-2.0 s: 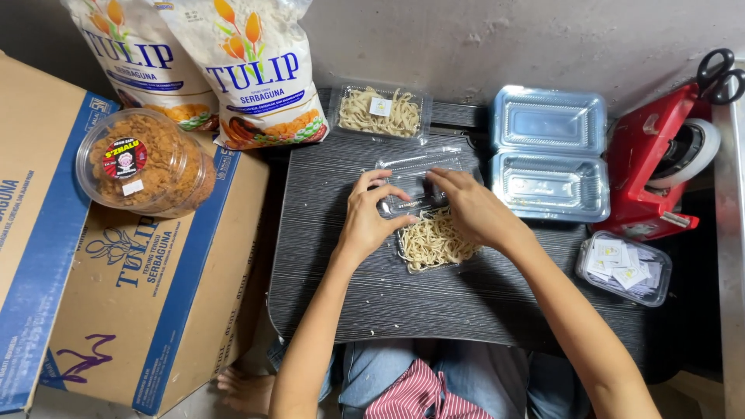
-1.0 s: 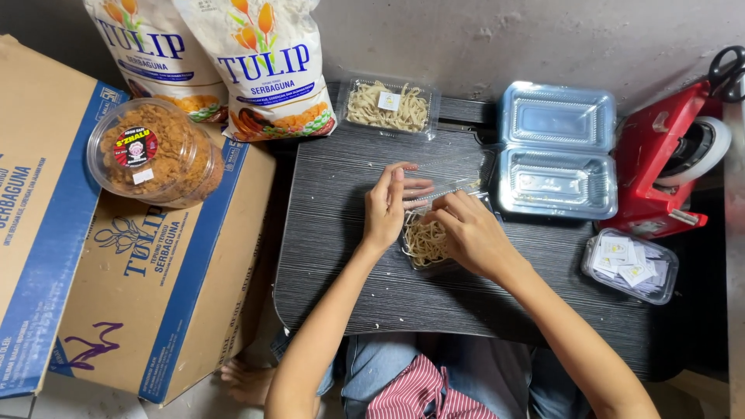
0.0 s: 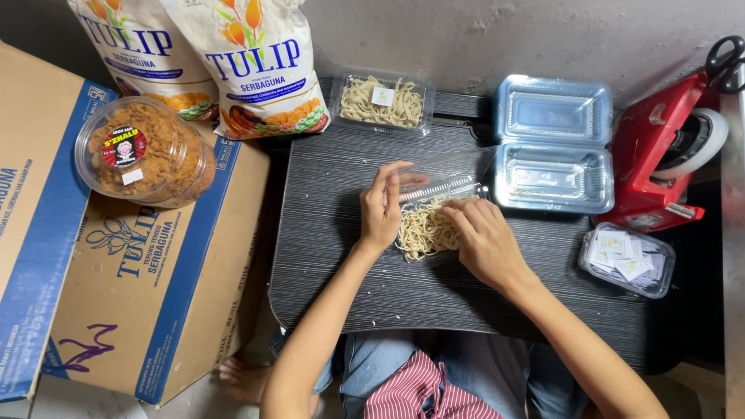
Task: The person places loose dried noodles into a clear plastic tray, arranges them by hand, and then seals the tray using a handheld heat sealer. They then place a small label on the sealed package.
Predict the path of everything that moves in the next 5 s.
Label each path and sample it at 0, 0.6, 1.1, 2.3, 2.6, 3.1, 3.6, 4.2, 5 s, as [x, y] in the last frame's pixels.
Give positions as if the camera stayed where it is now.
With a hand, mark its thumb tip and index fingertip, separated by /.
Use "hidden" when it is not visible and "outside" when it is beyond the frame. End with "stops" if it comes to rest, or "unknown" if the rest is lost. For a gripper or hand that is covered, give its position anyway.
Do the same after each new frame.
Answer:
clear plastic clamshell tray: [436, 209] [434, 209] [429, 213] [438, 191] [437, 194] [437, 198] [440, 200] [434, 204] [435, 202]
portion of pale noodles: [431, 228] [428, 228] [424, 231] [452, 219] [447, 224] [453, 227] [460, 231] [443, 234] [436, 230]
left hand: [394, 175]/[412, 164] [374, 169]/[398, 159] [370, 167]/[393, 157] [451, 245]/[440, 210] [432, 252]/[433, 216] [439, 251]/[442, 207] [442, 242]/[446, 217] [408, 250]/[418, 234] [425, 259]/[423, 254]
right hand: [463, 222]/[440, 210] [401, 214]/[442, 180] [426, 204]/[440, 176] [455, 241]/[459, 204] [449, 244]/[454, 213] [460, 227]/[454, 205] [479, 223]/[466, 209] [492, 232]/[476, 229] [463, 256]/[464, 253]

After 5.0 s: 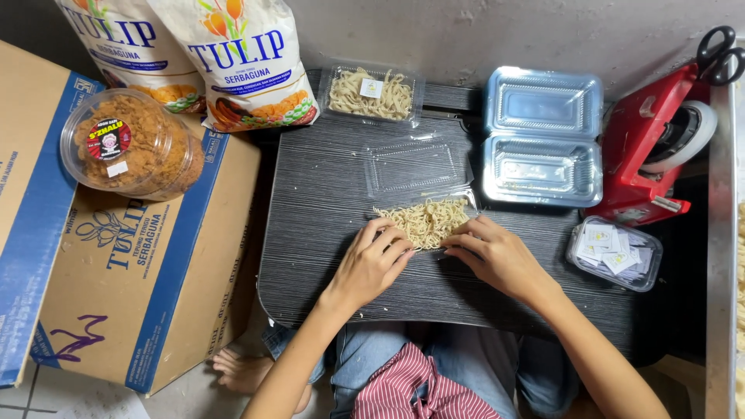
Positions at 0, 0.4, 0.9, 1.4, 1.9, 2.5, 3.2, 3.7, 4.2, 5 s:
clear plastic clamshell tray: [420, 196] [420, 196] [420, 197] [420, 197] [420, 196] [422, 202] [424, 234] [441, 235] [449, 230] [460, 226]
portion of pale noodles: [423, 223] [423, 218] [426, 225] [425, 225] [427, 226] [418, 231] [424, 235] [441, 235] [451, 232] [460, 228]
left hand: [410, 252]/[409, 247] [418, 250]/[420, 230] [412, 239]/[398, 226] [407, 240]/[392, 220] [429, 252]/[418, 214] [384, 218]/[357, 185] [365, 225]/[390, 239] [442, 277]/[442, 242] [469, 264]/[438, 224] [458, 255]/[449, 219]
right hand: [448, 250]/[449, 246] [439, 246]/[422, 237] [467, 228]/[455, 220] [472, 228]/[458, 214] [432, 249]/[441, 208] [443, 243]/[440, 217] [480, 270]/[466, 248] [504, 266]/[497, 250] [671, 194]/[676, 207] [692, 202]/[715, 188]

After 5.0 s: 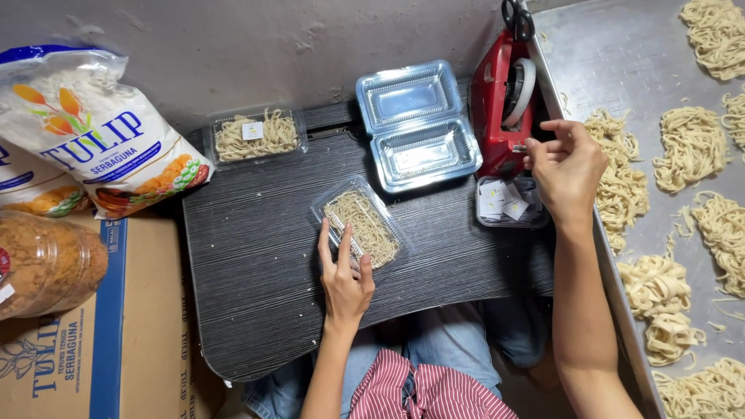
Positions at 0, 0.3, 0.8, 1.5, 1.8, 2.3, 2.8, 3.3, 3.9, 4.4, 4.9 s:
clear plastic clamshell tray: [360, 227] [361, 225] [364, 225] [364, 224] [357, 225] [354, 223] [356, 222] [355, 224] [356, 224] [357, 225] [350, 239]
portion of pale noodles: [361, 228] [364, 227] [365, 226] [365, 225] [358, 226] [355, 224] [357, 223] [357, 225] [357, 225] [357, 226] [350, 239]
piece of clear tape: [527, 147] [529, 154] [524, 162] [484, 201] [398, 271] [393, 272] [394, 267] [402, 269] [393, 264] [400, 257] hidden
left hand: [365, 253]/[351, 224] [367, 253]/[351, 223] [367, 250]/[352, 224] [364, 248]/[353, 223] [357, 247]/[356, 224] [374, 253]/[360, 227] [387, 262]/[364, 230] [388, 262]/[364, 231] [384, 262]/[365, 232] [371, 254]/[350, 229] [368, 258]/[354, 241]
right hand: [532, 142]/[543, 125] [533, 152]/[548, 140] [520, 158]/[523, 170] [479, 204]/[488, 203] [408, 268]/[417, 259] [407, 264]/[413, 258] [408, 264]/[414, 257] [414, 261]/[404, 277] [409, 252]/[392, 271] [424, 250]/[414, 250] [388, 294]/[387, 304]

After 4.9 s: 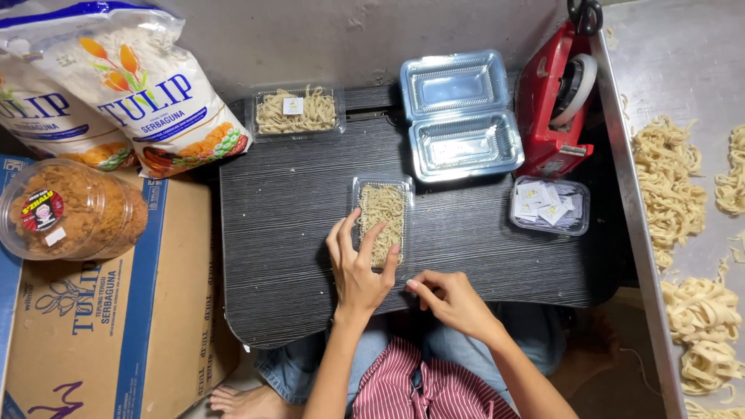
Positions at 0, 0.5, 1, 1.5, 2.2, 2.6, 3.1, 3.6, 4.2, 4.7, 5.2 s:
clear plastic clamshell tray: [381, 223] [385, 208] stops
portion of pale noodles: [381, 223] [385, 208] stops
piece of clear tape: hidden hidden [572, 135] [577, 124] [580, 159] [576, 161] [579, 159] [577, 161] [573, 164] [574, 160] [575, 167]
left hand: [398, 245]/[385, 226] [379, 230]/[384, 214] stops
right hand: [411, 283]/[409, 293] [579, 146]/[583, 146] [572, 137]/[585, 149] [584, 123]/[590, 131] [581, 158]/[595, 157] [577, 162]/[583, 168] [584, 159]/[582, 174] [573, 163]/[578, 178] [566, 164]/[576, 181] [574, 162]/[572, 180] [577, 168]/[574, 186]

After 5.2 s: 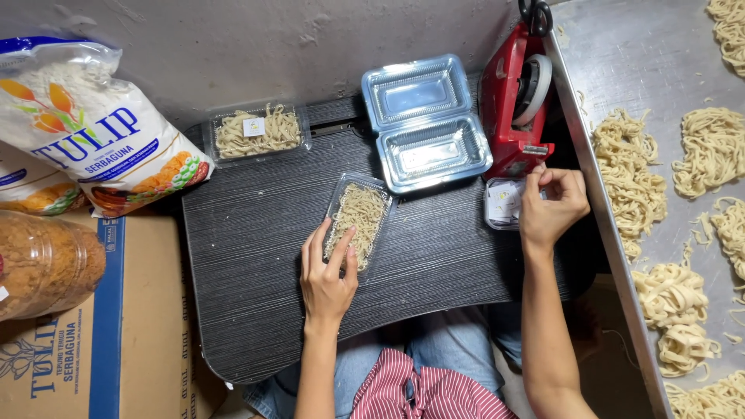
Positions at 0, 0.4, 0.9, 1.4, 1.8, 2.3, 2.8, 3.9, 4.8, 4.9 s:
clear plastic clamshell tray: [357, 223] [355, 222] [352, 223] [351, 223] [351, 220] [351, 222] [350, 222] [351, 223] [323, 224] [324, 224]
portion of pale noodles: [357, 225] [355, 223] [352, 224] [351, 224] [351, 222] [351, 223] [350, 223] [351, 224] [323, 223] [324, 223]
piece of clear tape: [539, 165] [419, 243] [390, 241] [385, 235] [391, 234] [383, 233] [380, 234] [381, 235] hidden hidden
left hand: [350, 246]/[355, 231] [357, 247]/[353, 227] [356, 251]/[352, 229] [355, 250]/[351, 229] [355, 250]/[351, 229] [355, 250]/[351, 229] [356, 250]/[350, 229] [374, 259]/[351, 228] [381, 246]/[363, 213] [380, 247]/[364, 216]
right hand: [541, 167]/[541, 185] [419, 243]/[430, 240] [402, 233]/[397, 232] [390, 237]/[397, 228] [393, 238]/[403, 226] [386, 237]/[396, 225] [384, 238]/[399, 229] [387, 234]/[389, 241] [530, 135]/[537, 148] [532, 131]/[541, 142]

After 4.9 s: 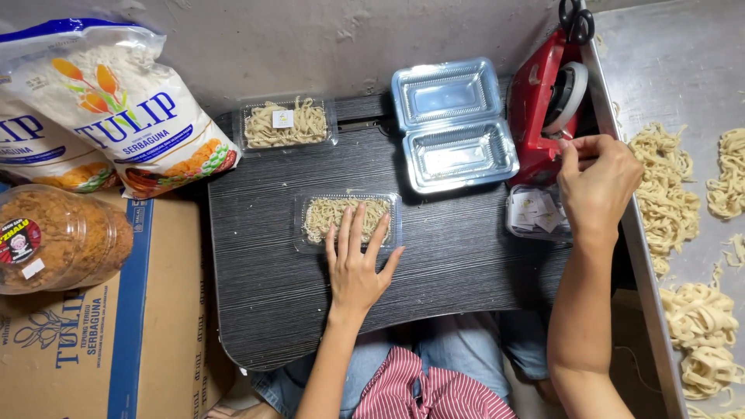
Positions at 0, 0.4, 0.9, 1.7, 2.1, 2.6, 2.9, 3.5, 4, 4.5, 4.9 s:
clear plastic clamshell tray: [347, 221] [349, 223] [348, 223] [352, 227] [351, 226] [351, 225] [350, 225] [350, 227] [352, 230] [377, 230] [401, 237]
portion of pale noodles: [347, 220] [349, 222] [348, 222] [352, 226] [351, 225] [350, 224] [350, 224] [350, 226] [352, 229] [377, 230] [401, 237]
piece of clear tape: [563, 140] [569, 148] [562, 167] [433, 243] [406, 243] [403, 243] [402, 242] [402, 244] [399, 243] [426, 230] hidden
left hand: [401, 247]/[387, 215] [400, 249]/[388, 218] [400, 249]/[389, 217] [396, 248]/[390, 236] [386, 247]/[389, 236] [397, 244]/[386, 235] [396, 243]/[385, 236] [396, 250]/[386, 237] [354, 253]/[336, 223] [352, 257]/[347, 235] [375, 265]/[375, 248]
right hand: [564, 140]/[571, 152] [576, 141]/[597, 124] [563, 168]/[582, 163] [444, 242]/[447, 228] [417, 237]/[411, 231] [417, 236]/[410, 229] [420, 238]/[411, 230] [418, 238]/[406, 246] [404, 245]/[402, 251] [429, 233]/[428, 235] [470, 229]/[467, 226]

